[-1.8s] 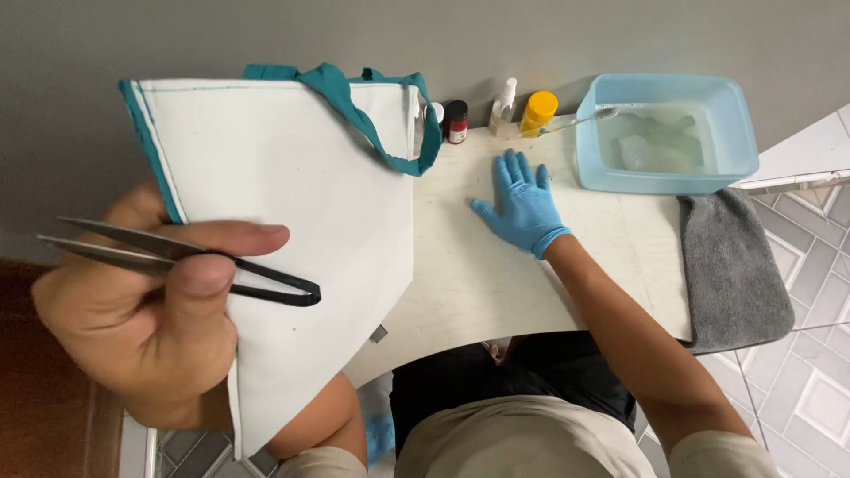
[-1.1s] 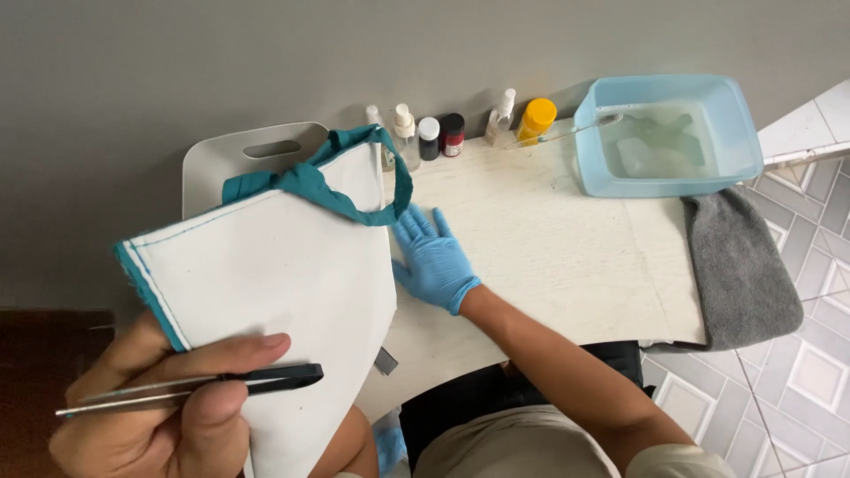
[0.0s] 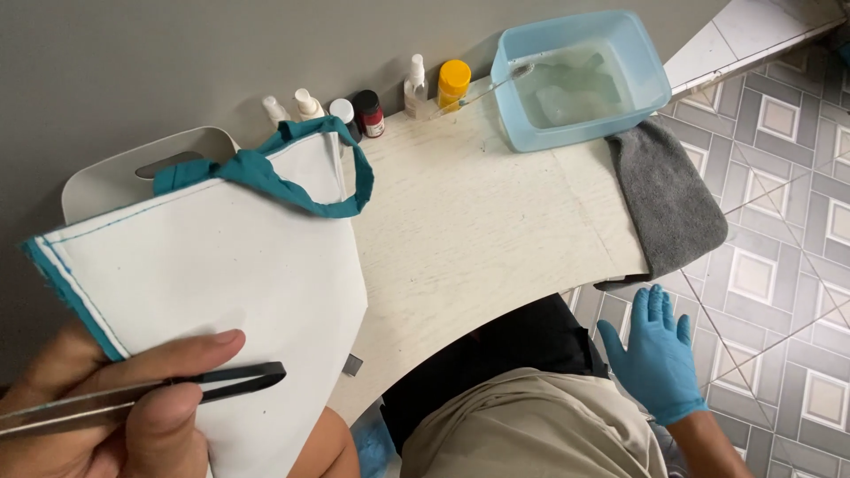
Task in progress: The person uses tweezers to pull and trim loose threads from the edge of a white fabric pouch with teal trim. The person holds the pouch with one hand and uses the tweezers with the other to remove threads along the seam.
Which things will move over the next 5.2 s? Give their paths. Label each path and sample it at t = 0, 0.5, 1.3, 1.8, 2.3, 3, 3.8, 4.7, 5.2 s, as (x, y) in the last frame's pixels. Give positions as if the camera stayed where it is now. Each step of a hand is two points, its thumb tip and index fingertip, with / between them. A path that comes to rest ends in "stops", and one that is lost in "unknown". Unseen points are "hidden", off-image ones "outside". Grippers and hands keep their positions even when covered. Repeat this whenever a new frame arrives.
white fabric pouch with teal trim: (226, 285) (292, 284) (290, 301) (290, 343) (284, 323) (290, 326) (365, 245) (478, 249) (480, 203)
black tweezer-style thread snips: (139, 398) (187, 375) (188, 397) (202, 436) (194, 413) (209, 408) (320, 232) (550, 128) (577, 69)
left hand: (179, 370)/(209, 334) (232, 352)/(250, 326) (239, 376)/(252, 357) (254, 415)/(270, 383) (242, 394)/(253, 384) (256, 393)/(277, 350) (298, 213)/(357, 191) (537, 192)/(535, 109) (523, 180)/(498, 97)
right hand: (601, 326)/(643, 292) (385, 271)/(380, 212) (615, 299)/(675, 267) (515, 225)/(566, 187) (477, 331)/(454, 312) (551, 218)/(608, 193) outside/(348, 445) (546, 151)/(517, 64) (523, 95)/(496, 53)

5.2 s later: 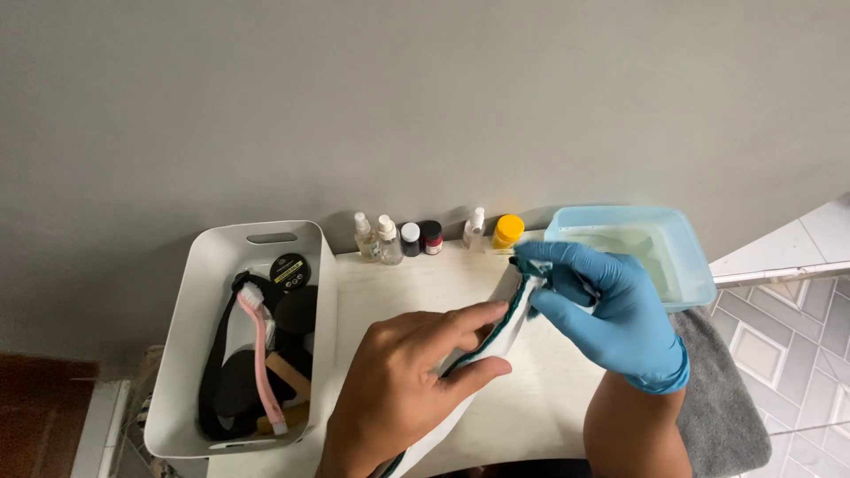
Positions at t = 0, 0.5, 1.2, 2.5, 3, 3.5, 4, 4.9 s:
white fabric pouch with teal trim: (475, 372) (459, 389) (471, 334) (407, 340) stops
black tweezer-style thread snips: (582, 285) (583, 294) (625, 281) (593, 298) (589, 328) (570, 333) stops
left hand: (510, 367)/(499, 306) (503, 379)/(503, 321) (409, 367)/(396, 322) (467, 319)/(466, 332) (479, 325)/(456, 339) (472, 322)/(454, 341) (466, 319)/(455, 344) (477, 324)/(454, 342)
right hand: (536, 291)/(520, 256) (535, 304)/(521, 299) (585, 286)/(582, 281) (598, 311)/(579, 283) (559, 352)/(567, 305) (543, 352)/(544, 312) stops

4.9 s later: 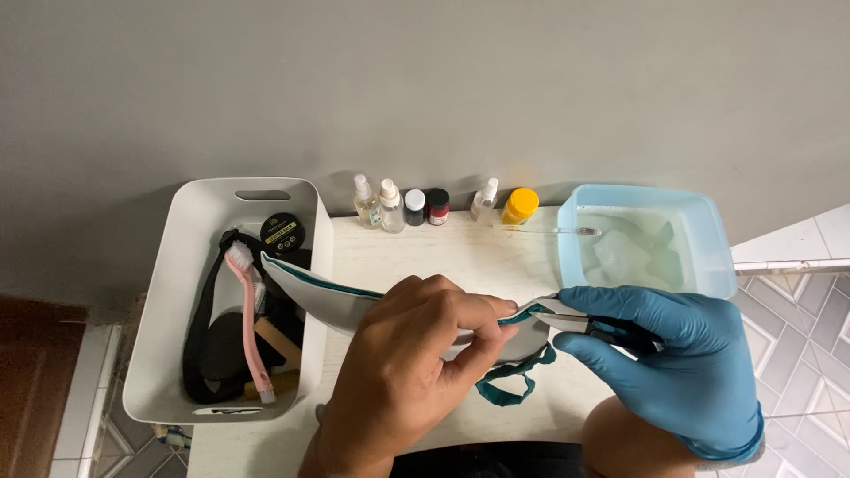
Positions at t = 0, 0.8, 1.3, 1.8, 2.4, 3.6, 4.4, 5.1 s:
white fabric pouch with teal trim: (418, 329) (418, 329) (418, 327) (420, 330) (431, 344) (483, 390) (489, 391) (437, 360)
black tweezer-style thread snips: (598, 327) (590, 328) (605, 331) (612, 327) (646, 315) (567, 361) (571, 358) (620, 351)
left hand: (509, 318)/(483, 340) (510, 323)/(481, 341) (509, 323)/(478, 339) (509, 326)/(481, 335) (514, 341)/(477, 348) (498, 345)/(435, 327) (502, 355)/(438, 336) (512, 354)/(460, 359)
right hand: (565, 344)/(572, 302) (558, 339)/(563, 311) (569, 341)/(585, 320) (577, 337)/(594, 315) (631, 336)/(626, 277) (569, 377)/(548, 343) (570, 370)/(555, 339) (594, 365)/(583, 318)

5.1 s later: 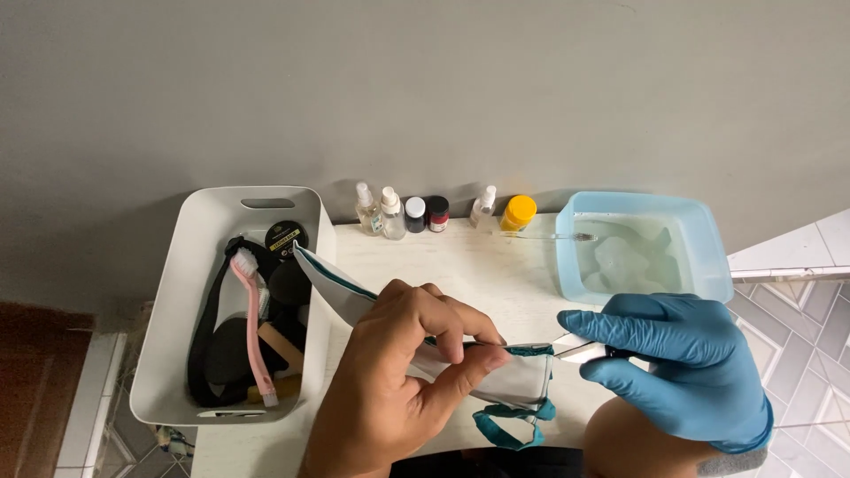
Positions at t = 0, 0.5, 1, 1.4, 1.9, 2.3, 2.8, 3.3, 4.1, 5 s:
black tweezer-style thread snips: (611, 351) (607, 352) (604, 354) (612, 351) (594, 355) (591, 354) (593, 357) (590, 354) (591, 354) (583, 350)
left hand: (503, 350)/(453, 354) (505, 354)/(457, 370) (506, 356)/(460, 372) (503, 352)/(457, 367) (504, 350)/(458, 365) (500, 345)/(458, 369) (500, 345)/(461, 374) (503, 343)/(465, 368) (504, 346)/(467, 371) (502, 347)/(453, 357)
right hand: (586, 364)/(575, 319) (578, 367)/(564, 327) (574, 372)/(565, 325) (590, 357)/(575, 325) (572, 368)/(559, 326) stops

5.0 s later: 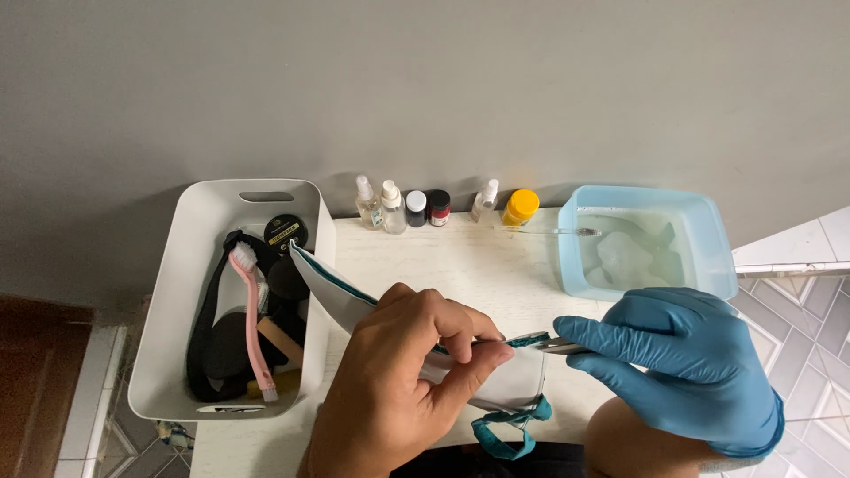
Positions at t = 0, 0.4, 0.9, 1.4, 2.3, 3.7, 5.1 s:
white fabric pouch with teal trim: (432, 358) (432, 363) (432, 363) (432, 358) (445, 370) (439, 367) (432, 370)
black tweezer-style thread snips: (587, 348) (581, 349) (584, 356) (597, 342) (640, 315) (552, 363) (535, 359)
left hand: (505, 345)/(455, 356) (504, 350)/(458, 359) (505, 351)/(459, 360) (510, 348)/(461, 355) (486, 361)/(478, 354) (490, 349)/(469, 323) (489, 358)/(463, 324)
right hand: (574, 358)/(564, 330) (567, 359)/(565, 331) (578, 362)/(570, 341) (547, 361)/(541, 310) (640, 349)/(628, 270) (530, 368)/(521, 342) (528, 375)/(519, 340)

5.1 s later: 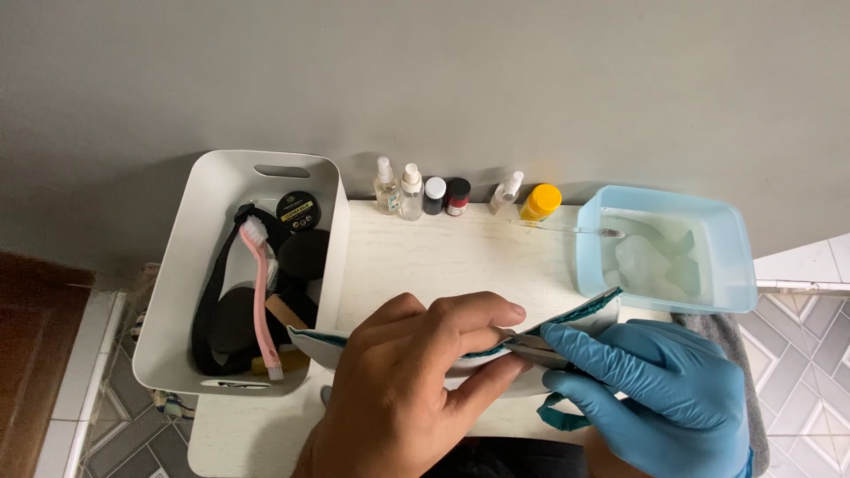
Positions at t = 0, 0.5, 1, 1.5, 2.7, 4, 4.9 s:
white fabric pouch with teal trim: (465, 364) (465, 364) (466, 363) (467, 364) (472, 353) (471, 319) (530, 332)
black tweezer-style thread snips: (567, 360) (567, 371) (570, 365) (616, 345) (647, 312) (660, 305) (806, 284)
left hand: (523, 356)/(504, 319) (511, 357)/(506, 318) (522, 354)/(508, 318) (525, 349)/(509, 313) (478, 345)/(489, 322) (484, 441)/(535, 386) (435, 335)/(385, 313)
right hand: (558, 376)/(552, 339) (551, 389)/(563, 337) (549, 375)/(553, 332) (584, 363)/(604, 297) (596, 320)/(591, 317) (608, 310)/(612, 297) (741, 275)/(744, 268)

